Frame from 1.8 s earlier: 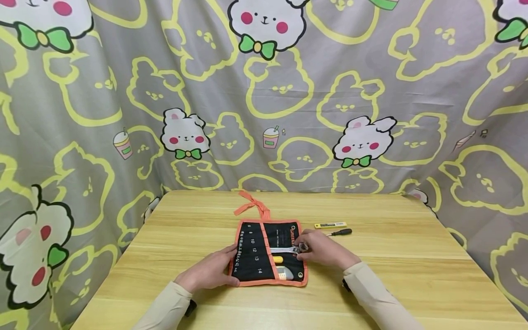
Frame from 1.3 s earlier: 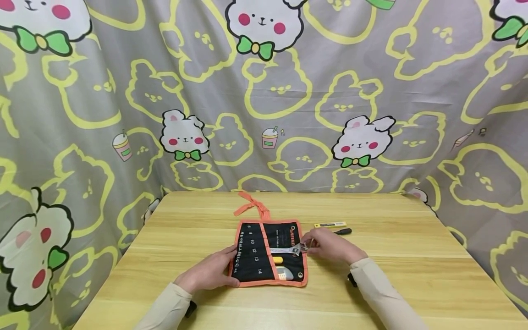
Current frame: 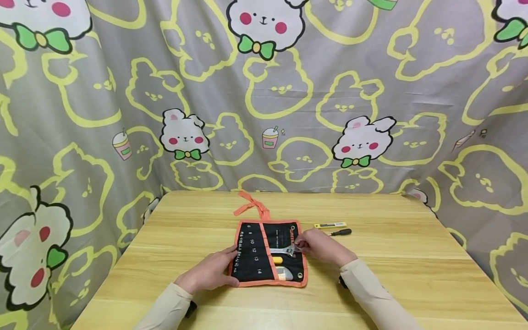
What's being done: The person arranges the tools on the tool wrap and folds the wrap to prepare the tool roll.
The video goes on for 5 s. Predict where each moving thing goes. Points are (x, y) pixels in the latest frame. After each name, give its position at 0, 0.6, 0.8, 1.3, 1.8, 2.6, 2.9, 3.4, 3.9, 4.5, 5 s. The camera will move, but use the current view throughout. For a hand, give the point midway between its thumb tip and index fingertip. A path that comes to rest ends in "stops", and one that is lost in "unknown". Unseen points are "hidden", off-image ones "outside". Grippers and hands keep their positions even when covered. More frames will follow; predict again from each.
right hand: (299, 251) (300, 250) (299, 250) (299, 249) (295, 249) (294, 250) (291, 249) (285, 250) (283, 249) (283, 249) (301, 233)

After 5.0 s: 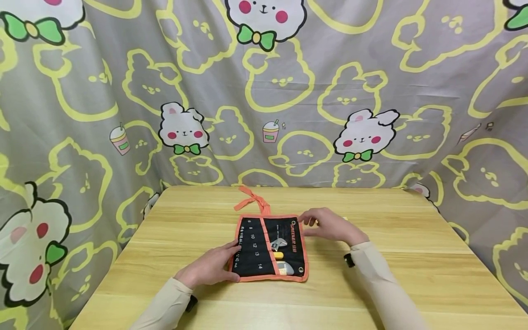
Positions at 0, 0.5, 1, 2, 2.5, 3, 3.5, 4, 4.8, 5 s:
black-handled screwdriver: (338, 229) (338, 229) (338, 229) (338, 229) (335, 227) (328, 224) (316, 225) (308, 230) (301, 232) (298, 232)
right hand: (302, 229) (332, 222) (349, 222) (347, 231) (345, 228) (337, 224) (325, 225) (317, 229) (308, 232) (306, 233)

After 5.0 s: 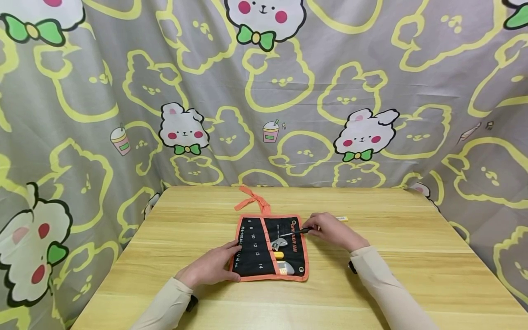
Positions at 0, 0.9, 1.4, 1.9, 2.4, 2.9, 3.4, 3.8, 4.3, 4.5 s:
black-handled screwdriver: (298, 232) (287, 235) (284, 235) (283, 235) (282, 235) (282, 235) stops
right hand: (306, 233) (296, 234) (293, 235) (288, 235) (288, 236) (287, 237) (285, 236) stops

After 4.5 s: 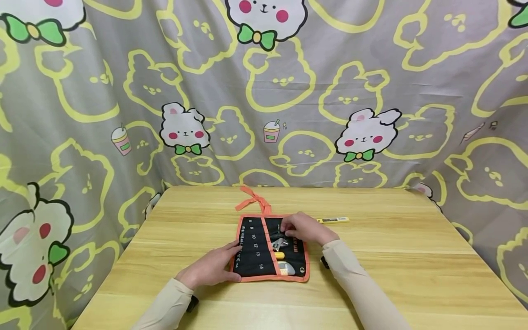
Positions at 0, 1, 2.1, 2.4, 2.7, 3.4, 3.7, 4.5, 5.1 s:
right hand: (284, 235) (277, 235) (278, 237) (276, 237) (273, 237) (273, 238) (277, 232) (311, 213) (338, 204)

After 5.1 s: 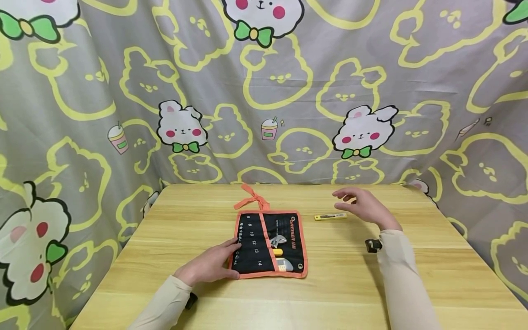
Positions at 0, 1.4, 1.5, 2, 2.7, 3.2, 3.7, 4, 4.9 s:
yellow utility knife: (330, 216) (329, 216) (329, 216) (329, 216) (329, 216) (328, 216) (326, 213) (324, 208) (309, 209)
right hand: (335, 201) (336, 216) (336, 216) (338, 220) (339, 221) (339, 219) (338, 214) (335, 210) (319, 210)

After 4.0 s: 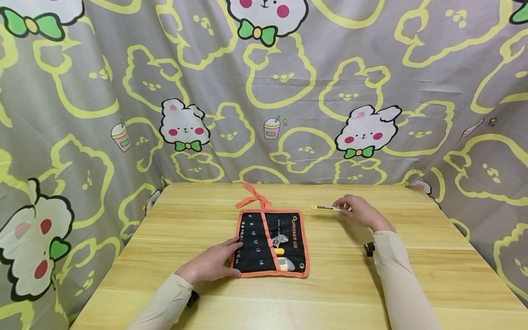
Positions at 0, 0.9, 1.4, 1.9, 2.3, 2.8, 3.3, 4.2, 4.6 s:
yellow utility knife: (327, 208) (311, 209) (300, 212) (291, 216) (286, 220) (283, 223) stops
right hand: (337, 210) (322, 210) (311, 213) (301, 217) (296, 221) (293, 224) (292, 225) (288, 226) (293, 224)

